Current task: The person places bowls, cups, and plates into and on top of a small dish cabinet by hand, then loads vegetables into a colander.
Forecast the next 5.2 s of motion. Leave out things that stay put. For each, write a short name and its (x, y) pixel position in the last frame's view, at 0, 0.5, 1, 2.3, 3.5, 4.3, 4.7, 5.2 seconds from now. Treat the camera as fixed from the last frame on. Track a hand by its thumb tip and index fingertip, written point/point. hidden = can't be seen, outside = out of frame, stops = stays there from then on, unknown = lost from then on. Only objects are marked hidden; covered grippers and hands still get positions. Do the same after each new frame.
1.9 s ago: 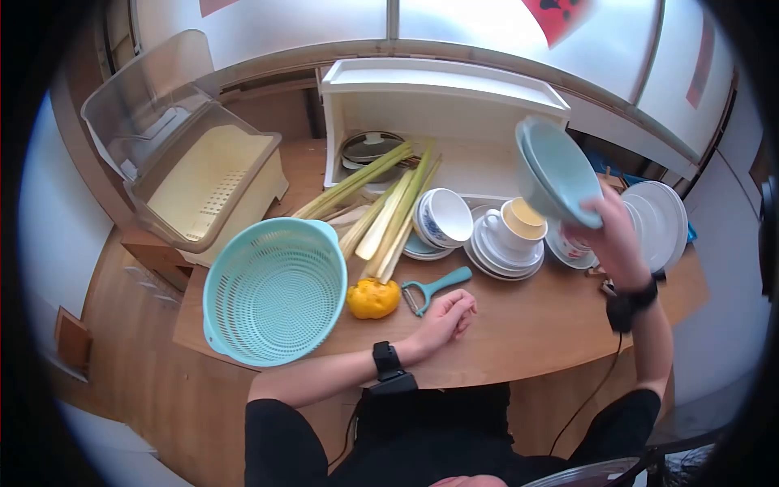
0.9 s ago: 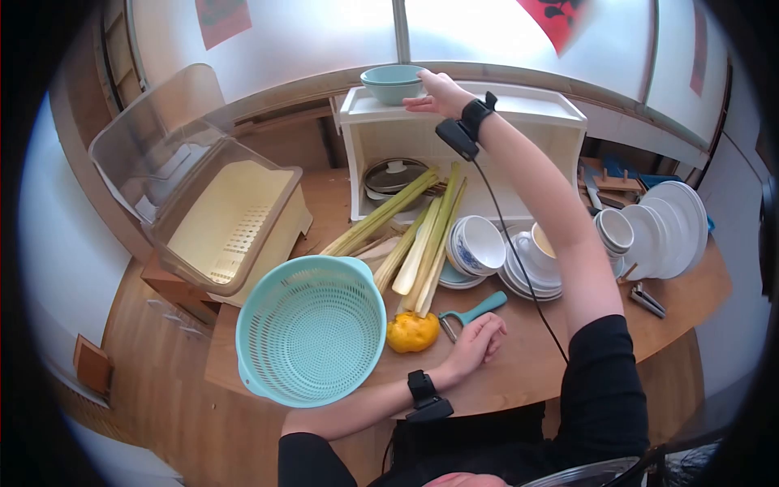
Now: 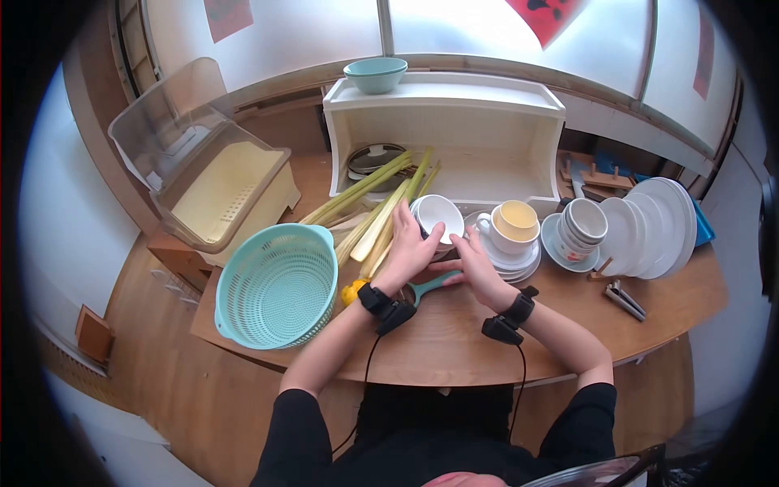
stack of white patterned bowls: (437, 222) (437, 208) (464, 171) (447, 65) stops
left hand: (441, 225)/(402, 199) (424, 221)/(415, 186) (445, 178)/(440, 141) (420, 166)/(437, 172) (477, 212)/(462, 201) (479, 203)/(451, 207) (512, 206)/(473, 217) (509, 204)/(491, 212)
right hand: (452, 238)/(456, 227) (449, 231)/(462, 202) (452, 210)/(470, 170) (430, 84)/(458, 68) (527, 274)/(521, 272) (524, 267)/(522, 263) stops

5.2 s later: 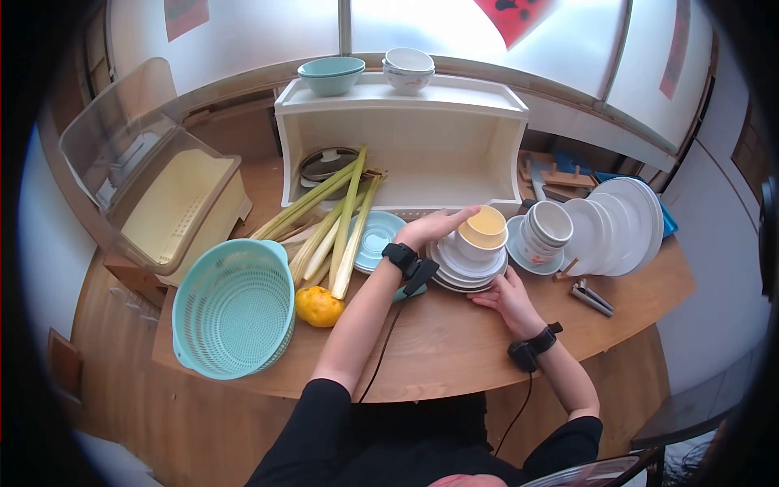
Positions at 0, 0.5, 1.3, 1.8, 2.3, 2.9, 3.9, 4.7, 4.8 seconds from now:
stack of white plates with mug and yellow cup: (471, 248) (463, 224) (434, 159) (422, 177) (415, 175) stops
left hand: (471, 209)/(451, 217) (459, 180)/(448, 189) (420, 128)/(417, 140) (413, 147)/(408, 156) (409, 140)/(385, 155) (376, 203)/(356, 143) (365, 207)/(332, 147) (358, 209)/(325, 160) (359, 208)/(329, 169)
right hand: (493, 271)/(488, 265) (489, 245)/(482, 241) (463, 171)/(463, 164) (451, 186)/(454, 178) (443, 188)/(442, 177) (458, 217)/(452, 204) (456, 233)/(459, 212) stops

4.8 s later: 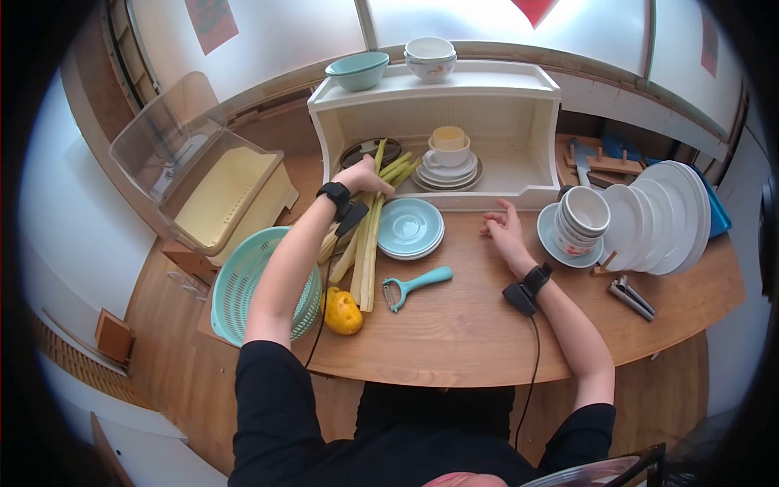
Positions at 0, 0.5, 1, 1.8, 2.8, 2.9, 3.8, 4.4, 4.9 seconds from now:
stack of patterned cups on a pale blue plate: (576, 225) (576, 225) (576, 225) (576, 225) (575, 226) (573, 229) (518, 156) stops
bunch of celery stalks: (365, 217) (364, 209) (347, 183) (340, 198) stops
left hand: (389, 195)/(363, 159) (385, 191)/(375, 188) (363, 151)/(356, 149) (512, 167)/(499, 136) (489, 184)/(473, 195) (486, 183)/(470, 194) (476, 204)/(468, 199) (482, 207)/(468, 199) (485, 210)/(469, 197)
right hand: (489, 221)/(497, 201) (490, 221)/(497, 202) (489, 223)/(495, 203) (500, 221)/(495, 211) (582, 259)/(580, 242) (580, 263)/(579, 245) (520, 184)/(521, 168) (507, 168)/(522, 169) (504, 167)/(514, 166)

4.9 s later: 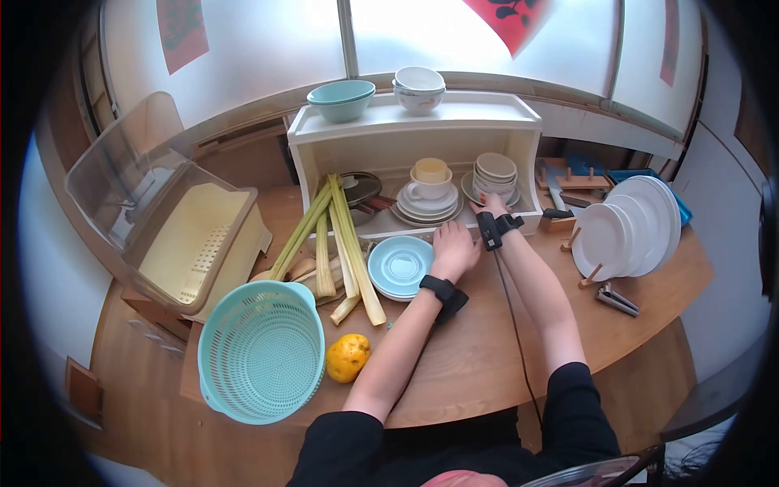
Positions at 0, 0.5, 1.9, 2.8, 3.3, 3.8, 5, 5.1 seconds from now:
stack of light blue saucers: (400, 267) (400, 267) (403, 267) (475, 211) (512, 97) (489, 98) stops
left hand: (477, 241)/(459, 229) (477, 239)/(460, 227) (408, 299)/(383, 288) (445, 306)/(420, 270) (449, 341)/(442, 313) (451, 341)/(442, 312) (401, 398)/(384, 364) (363, 323)/(344, 303)
right hand: (482, 195)/(490, 193) (481, 180)/(476, 184) (425, 263)/(424, 264) (501, 217)/(491, 209) (528, 102)/(520, 103) (505, 95)/(500, 96) (384, 292)/(385, 269) (366, 277)/(374, 259)

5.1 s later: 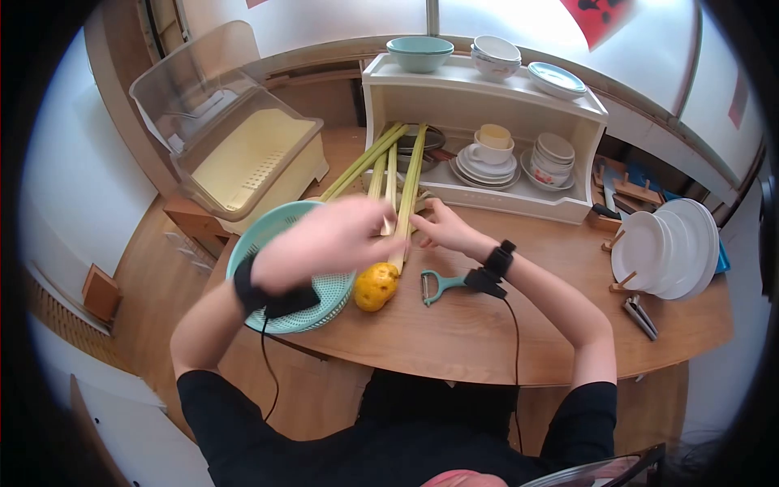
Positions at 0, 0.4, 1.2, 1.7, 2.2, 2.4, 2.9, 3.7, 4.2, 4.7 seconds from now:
bunch of celery stalks: (387, 178) (391, 179) (387, 174) (393, 153) (433, 159) (457, 122) (276, 107) (307, 199) (329, 192) (515, 229)
teal plastic colander: (290, 267) (290, 267) (290, 267) (290, 267) (290, 267) (290, 267) (290, 267) (288, 265) (307, 258) (503, 288)
left hand: (400, 247)/(387, 228) (383, 167)/(349, 157) (393, 162)/(378, 157) (403, 142)/(410, 138) (433, 156)/(448, 140) (452, 131)/(467, 105) (274, 90)/(287, 63) (312, 204)/(313, 183) (343, 172)/(346, 143) (527, 188)/(522, 171)
right hand: (412, 217)/(423, 205) (405, 207)/(422, 192) (390, 185)/(396, 176) (390, 157)/(395, 151) (420, 183)/(434, 155) (436, 166)/(452, 132) (288, 143)/(300, 79) (347, 222)/(343, 205) (380, 202)/(362, 167) (563, 245)/(553, 204)

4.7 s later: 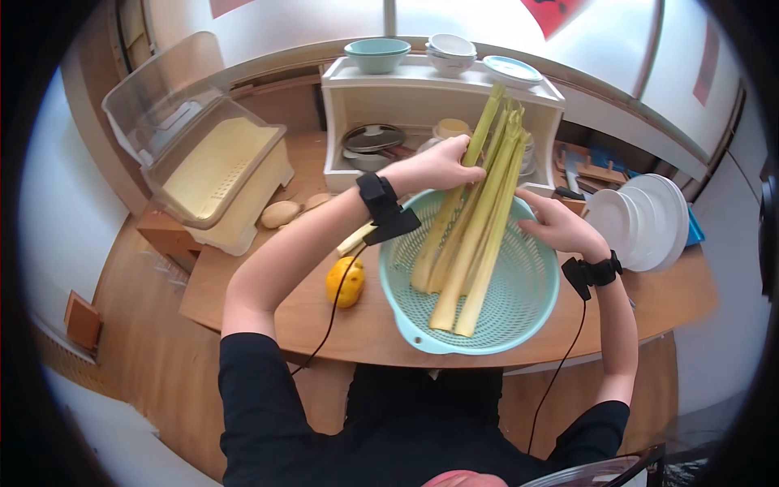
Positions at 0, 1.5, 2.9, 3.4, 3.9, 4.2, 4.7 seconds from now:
bunch of celery stalks: (476, 214) (510, 202) (512, 222) stops
teal plastic colander: (469, 270) (495, 253) stops
teal vegetable peeler: (412, 274) (412, 274) (406, 266) (398, 204) (465, 237) (463, 221) (463, 221)
small pale vegetable shoot: (355, 239) (355, 239) (355, 239) (355, 239) (355, 239) (355, 239) (373, 202)
left hand: (485, 174)/(479, 159) (490, 205)/(481, 171) (400, 267)/(387, 254) (384, 215)/(380, 204) (459, 221)/(468, 225) (424, 199)/(426, 194) (371, 220)/(363, 207)
right hand: (525, 225)/(512, 187) (543, 189)/(540, 177) (538, 219)/(529, 199) stops

